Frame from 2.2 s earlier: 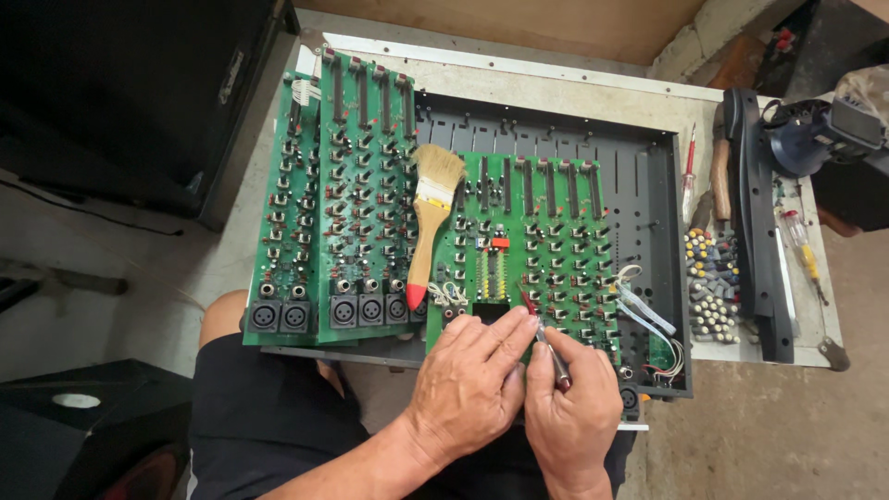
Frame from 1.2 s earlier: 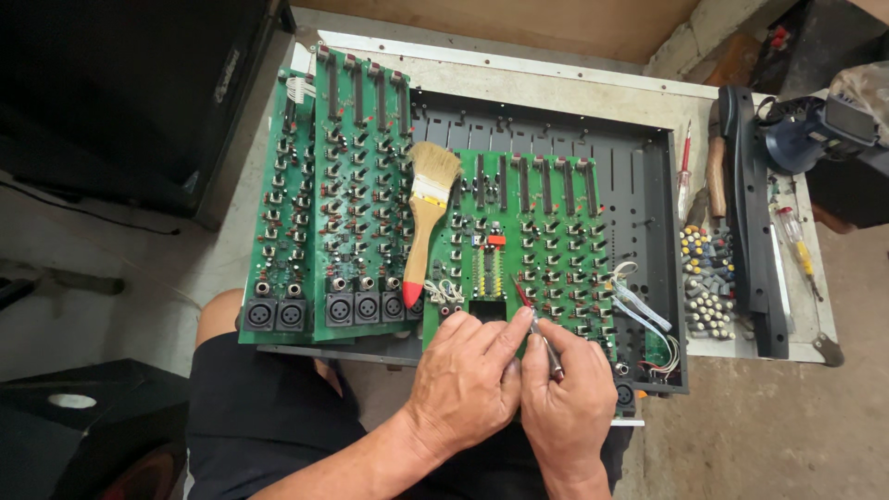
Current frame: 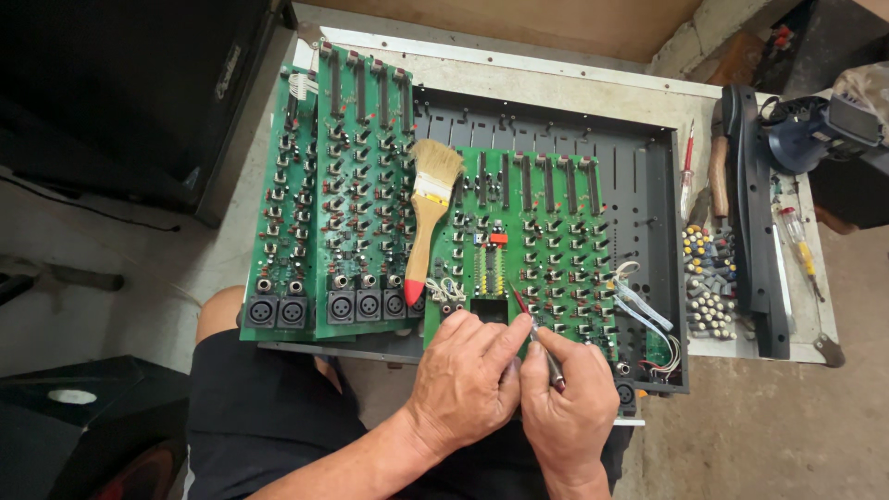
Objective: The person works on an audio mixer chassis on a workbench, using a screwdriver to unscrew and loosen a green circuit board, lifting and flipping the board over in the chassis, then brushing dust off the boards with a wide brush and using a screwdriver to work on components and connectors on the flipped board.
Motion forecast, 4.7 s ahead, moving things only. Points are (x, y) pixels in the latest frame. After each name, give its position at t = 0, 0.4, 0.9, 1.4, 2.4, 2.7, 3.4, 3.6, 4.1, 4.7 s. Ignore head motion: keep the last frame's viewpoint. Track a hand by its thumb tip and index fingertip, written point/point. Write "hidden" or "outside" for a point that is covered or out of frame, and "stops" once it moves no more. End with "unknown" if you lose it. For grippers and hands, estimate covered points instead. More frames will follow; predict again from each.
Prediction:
red and clear tester screwdriver: (539, 337) (536, 327) (560, 334) (562, 333) (562, 364) (538, 363) (553, 349) stops
left hand: (517, 362)/(526, 312) (520, 362)/(526, 307) (518, 364)/(519, 337) (514, 371)/(512, 356) (517, 373)/(514, 357) (516, 366)/(524, 319) (509, 365)/(509, 344) (452, 325)/(450, 301) (437, 284)/(443, 267) (414, 278)/(426, 270)
right hand: (535, 344)/(542, 332) (532, 336)/(541, 324) (564, 348)/(575, 335) (570, 362)/(581, 337) (553, 370)/(565, 352) (526, 355)/(537, 333) (544, 349)/(554, 330) stops

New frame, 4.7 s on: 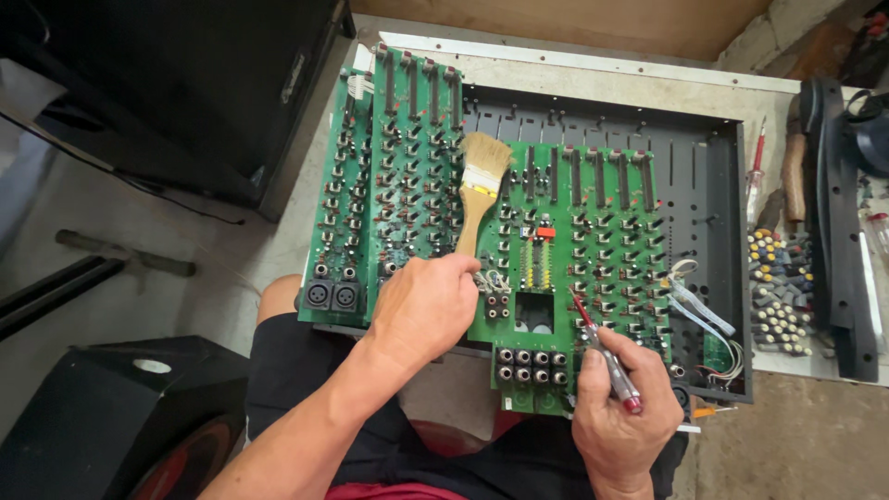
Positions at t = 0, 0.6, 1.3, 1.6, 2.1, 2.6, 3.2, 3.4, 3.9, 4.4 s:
red and clear tester screwdriver: (603, 349) (602, 350) (615, 352) (628, 361) (612, 373) (605, 373) (591, 367) stops
small RCA jack module with white wires: (497, 303) (497, 303) (497, 303) (497, 303) (512, 307) (490, 290) (475, 283) (478, 282) (493, 314) (492, 318)
left hand: (462, 274)/(474, 267) (479, 279)/(476, 280) (480, 314)/(472, 319) (492, 356)/(483, 352) (521, 342)/(517, 303) (489, 301)/(481, 280) (459, 270)/(471, 303) (473, 291)/(473, 283) (490, 331)/(486, 305) (497, 342)/(478, 295)
right hand: (595, 351)/(608, 333) (594, 351)/(608, 333) (607, 352)/(624, 339) (629, 369)/(641, 350) (614, 382)/(621, 361) (607, 381)/(613, 362) (593, 374)/(602, 354) (592, 375)/(600, 352) (592, 370)/(599, 350) (598, 375)/(606, 352)

